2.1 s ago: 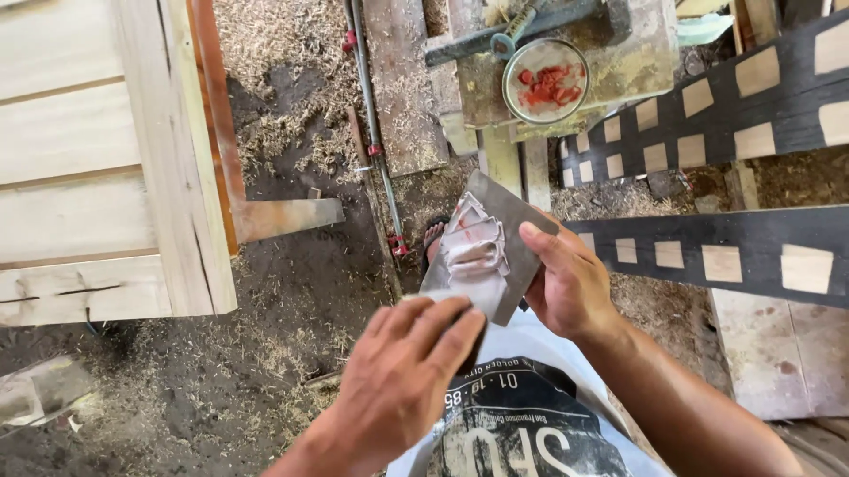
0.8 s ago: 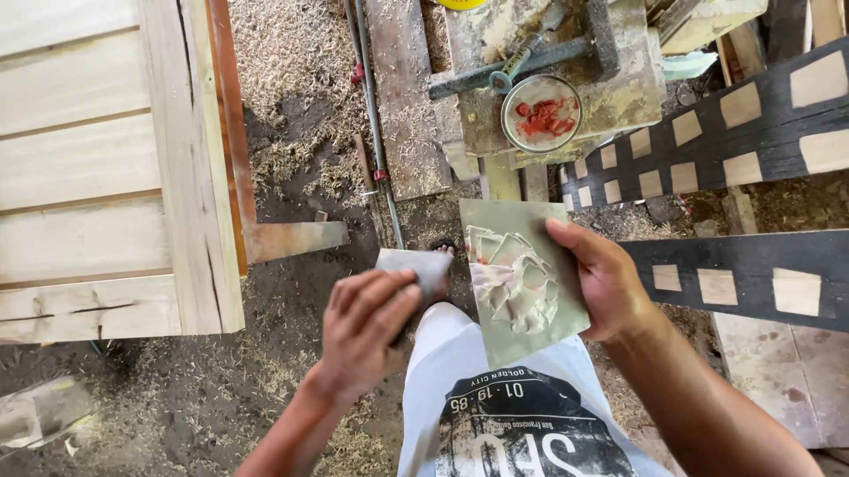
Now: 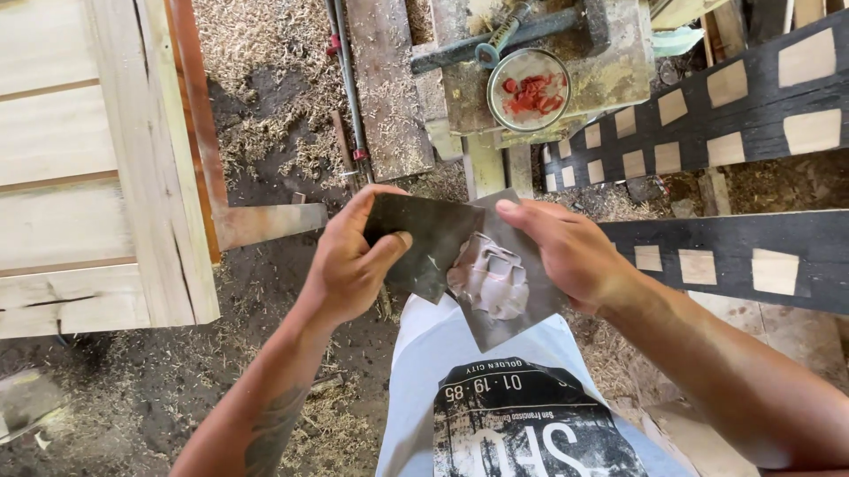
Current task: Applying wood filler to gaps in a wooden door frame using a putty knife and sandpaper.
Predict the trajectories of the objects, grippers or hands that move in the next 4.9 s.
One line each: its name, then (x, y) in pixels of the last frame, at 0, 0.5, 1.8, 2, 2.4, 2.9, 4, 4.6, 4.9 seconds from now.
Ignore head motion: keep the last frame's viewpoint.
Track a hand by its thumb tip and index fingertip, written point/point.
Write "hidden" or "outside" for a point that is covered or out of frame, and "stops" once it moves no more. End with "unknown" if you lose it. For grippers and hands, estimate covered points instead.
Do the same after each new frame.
large rectangular metal scraper plate: (504, 272) (476, 206) (481, 246) (379, 288) (262, 351) (191, 348) (169, 320) (176, 325) (173, 326)
small dark metal putty scraper: (422, 242) (463, 267) (349, 326) (254, 367) (145, 441) (108, 430) (137, 377) (128, 379) (127, 385)
left hand: (406, 237)/(407, 209) (448, 256)/(452, 231) (363, 357)/(357, 347) (254, 390)/(236, 357) (186, 470)/(134, 448) (154, 449)/(103, 429) (176, 387)/(123, 371) (165, 390)/(118, 374) (170, 390)/(122, 378)
right hand: (510, 206)/(489, 226) (494, 179)/(481, 196) (499, 201)/(472, 213) (407, 253)/(374, 243) (276, 353)/(255, 333) (215, 355)/(190, 345) (186, 298)/(164, 307) (185, 299)/(167, 310) (171, 287)/(167, 303)

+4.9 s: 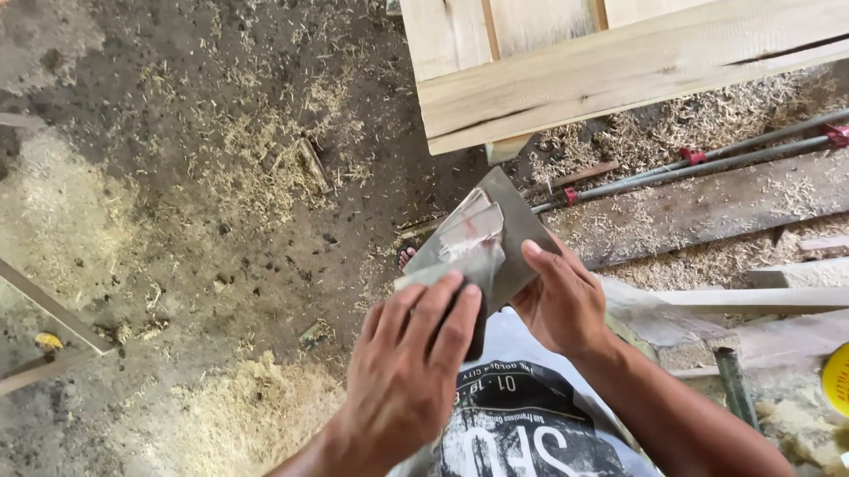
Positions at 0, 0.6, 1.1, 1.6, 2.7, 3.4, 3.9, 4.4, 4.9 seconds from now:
large rectangular metal scraper plate: (484, 238) (492, 237) (479, 232) (487, 229) (514, 243) (515, 254) (498, 254) (477, 193) (504, 242)
small dark metal putty scraper: (458, 281) (455, 251) (461, 286) (454, 248) (453, 265) (374, 208) (415, 226) (468, 258) (421, 229)
left hand: (461, 339)/(474, 292) (445, 300)/(462, 251) (459, 339)/(471, 294) (446, 302)/(461, 251) (461, 321)/(478, 312) (353, 197)/(365, 180) (399, 211)/(406, 194) (449, 241)/(458, 224) (409, 236)/(406, 204)
right hand: (537, 245)/(510, 228) (533, 243)/(499, 229) (533, 230)/(502, 217) (527, 234)/(497, 221) (555, 192)/(506, 209) (542, 186)/(520, 205) (496, 187)/(492, 214) (500, 162)/(495, 189) (519, 191)/(488, 216)

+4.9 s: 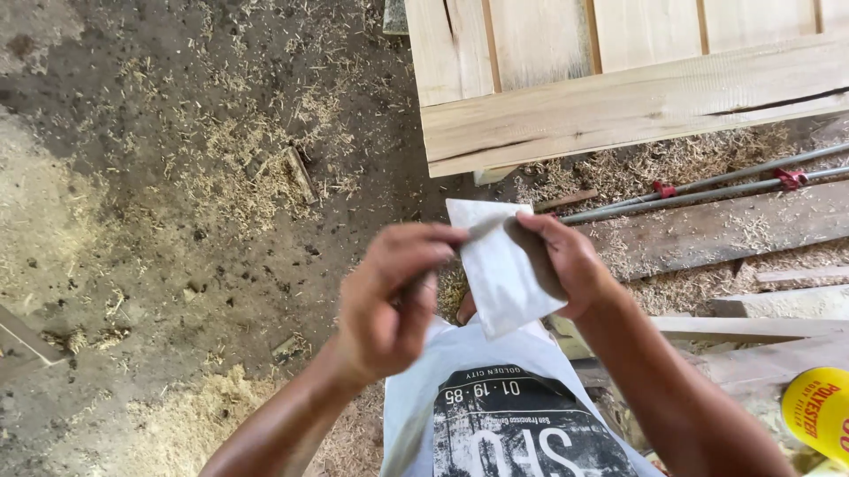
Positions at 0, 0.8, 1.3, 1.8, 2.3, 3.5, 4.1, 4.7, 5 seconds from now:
large rectangular metal scraper plate: (507, 265) (528, 244) (488, 227) (476, 240) (480, 247) (480, 256) (496, 256) (484, 249) (494, 250)
small dark metal putty scraper: (444, 254) (414, 255) (465, 262) (467, 279) (478, 284) (487, 293) (465, 250) (490, 292) (475, 263)
left hand: (431, 260)/(432, 230) (423, 294)/(420, 278) (469, 309)/(477, 261) (481, 325)/(489, 279) (471, 324)/(482, 274) (477, 336)/(488, 286) (465, 304)/(470, 258) (476, 336)/(493, 289) (474, 317)/(484, 268)
right hand: (524, 217)/(492, 239) (572, 217)/(536, 212) (526, 265)/(502, 220) (523, 271)/(500, 233) (524, 282)/(499, 245) (526, 286)/(502, 242) (526, 284)/(498, 238) (532, 271)/(503, 231) (533, 268)/(502, 225)

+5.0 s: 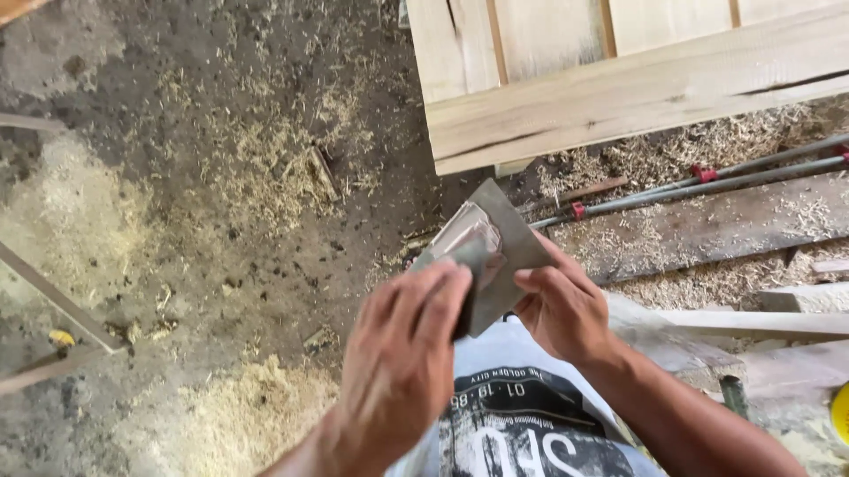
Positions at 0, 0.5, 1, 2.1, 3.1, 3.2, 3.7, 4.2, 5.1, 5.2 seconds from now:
large rectangular metal scraper plate: (488, 252) (480, 244) (483, 250) (506, 253) (495, 273) (474, 275) (406, 249) (385, 224) (353, 251) (354, 246)
small dark metal putty scraper: (458, 269) (461, 293) (455, 276) (465, 303) (365, 239) (364, 245) (349, 251) (256, 239) (239, 241) (196, 242)
left hand: (458, 324)/(465, 275) (463, 347)/(472, 299) (458, 331)/(463, 286) (469, 359)/(489, 350) (351, 229)/(361, 216) (349, 232)/(360, 218) (333, 238)/(342, 223) (239, 248)/(269, 222) (254, 279)/(241, 265) (190, 271)/(191, 245)
right hand: (527, 270)/(497, 226) (536, 249)/(506, 222) (532, 252)/(499, 228) (541, 210)/(487, 229) (519, 213)/(518, 246) (482, 211)/(488, 232) (392, 189)/(399, 211) (387, 165)/(385, 184) (385, 220)/(357, 224) (392, 223)/(368, 216)

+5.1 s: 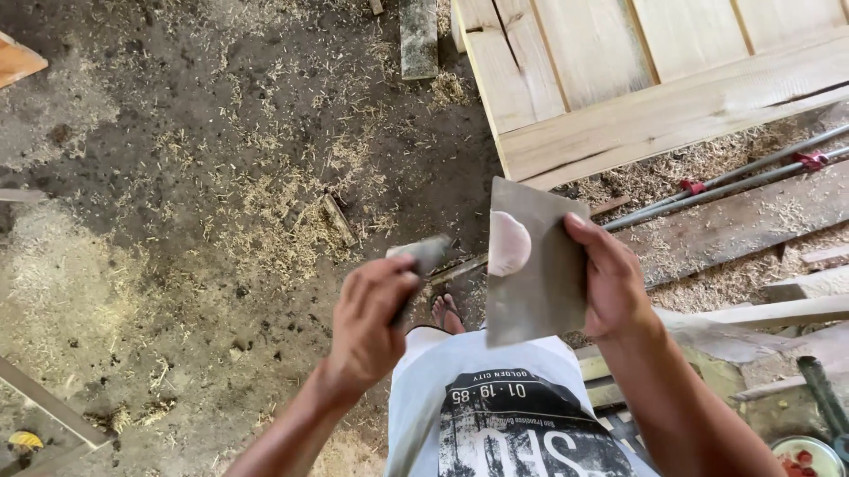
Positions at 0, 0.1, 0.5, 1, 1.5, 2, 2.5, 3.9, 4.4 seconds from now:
large rectangular metal scraper plate: (536, 261) (539, 256) (540, 242) (568, 248) (607, 250) (654, 255) (675, 244) (673, 237) (693, 240)
small dark metal putty scraper: (418, 265) (387, 268) (527, 280) (602, 291) (658, 280) (693, 268) (718, 270) (730, 273) (788, 266)
left hand: (430, 303)/(429, 288) (380, 299)/(384, 271) (528, 329)/(540, 276) (598, 331)/(612, 286) (649, 322)/(664, 270) (693, 316)/(707, 260) (724, 323)/(740, 269) (726, 324)/(738, 265) (737, 307)/(791, 250)
right hand: (575, 226)/(536, 235) (587, 227)/(551, 225) (586, 274)/(561, 223) (625, 277)/(596, 235) (661, 278)/(629, 238) (693, 283)/(658, 243) (719, 271)/(679, 224) (733, 256)/(684, 208) (743, 228)/(713, 232)

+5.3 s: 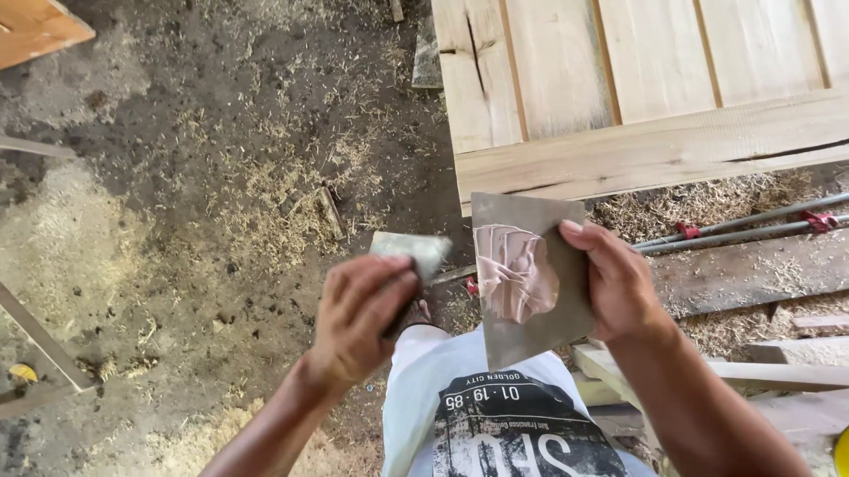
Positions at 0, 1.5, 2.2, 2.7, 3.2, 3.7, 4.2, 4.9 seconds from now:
large rectangular metal scraper plate: (531, 276) (444, 249) (453, 267) (421, 242) (434, 248) (437, 253) (450, 263) (446, 262)
small dark metal putty scraper: (409, 265) (325, 243) (361, 264) (367, 272) (392, 269) (393, 269) (395, 256) (394, 262)
left hand: (427, 307)/(419, 288) (312, 257)/(331, 227) (376, 307)/(365, 295) (345, 309)/(352, 266) (401, 321)/(403, 274) (403, 321)/(403, 271) (398, 303)/(396, 263) (395, 315)/(395, 267)
right hand: (577, 228)/(552, 239) (448, 197)/(442, 216) (474, 223)/(441, 235) (464, 263)/(446, 231) (468, 284)/(452, 243) (469, 287)/(452, 247) (470, 294)/(452, 257) (463, 294)/(445, 260)

